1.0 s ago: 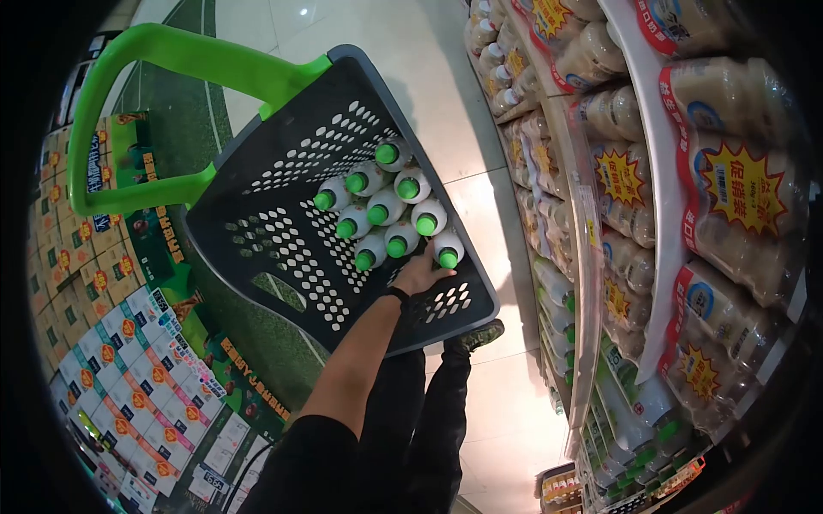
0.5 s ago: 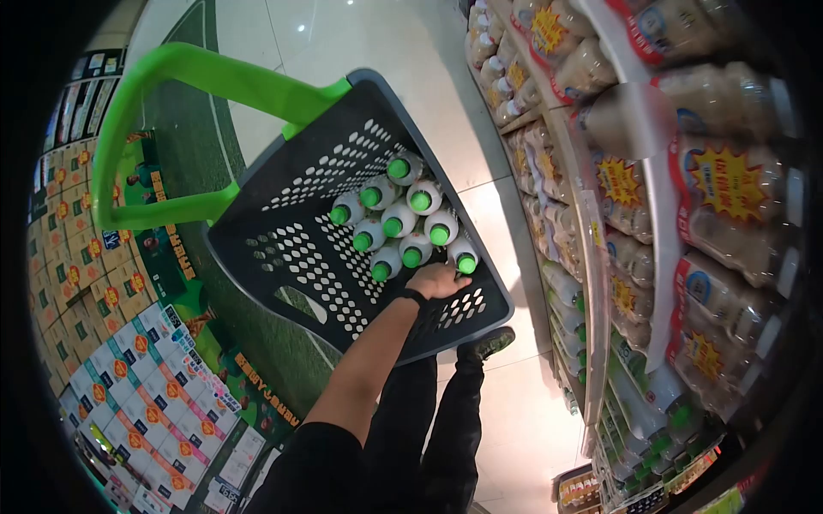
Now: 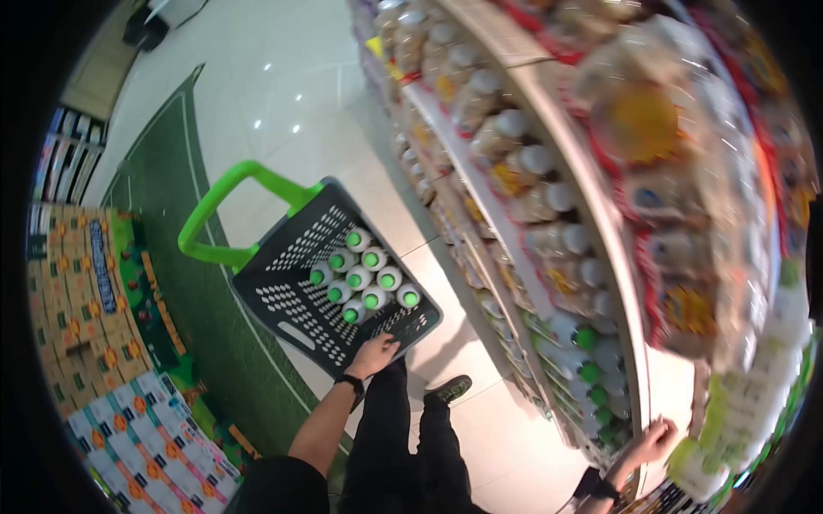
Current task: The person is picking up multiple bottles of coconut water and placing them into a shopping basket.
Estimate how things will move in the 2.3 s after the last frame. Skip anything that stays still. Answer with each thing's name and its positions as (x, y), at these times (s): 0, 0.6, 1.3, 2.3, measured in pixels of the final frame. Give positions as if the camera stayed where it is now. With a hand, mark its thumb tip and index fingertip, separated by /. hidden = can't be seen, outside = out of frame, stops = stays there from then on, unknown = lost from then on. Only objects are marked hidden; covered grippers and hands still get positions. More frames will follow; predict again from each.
white coconut water bottle with green cap: hidden (711, 490) (709, 494) outside
left hand: (398, 340)/(391, 335) (415, 412)/(407, 408) (516, 470)/(512, 446) outside
right hand: (665, 417)/(662, 419) (681, 491)/(681, 492) (726, 491)/(732, 492) outside

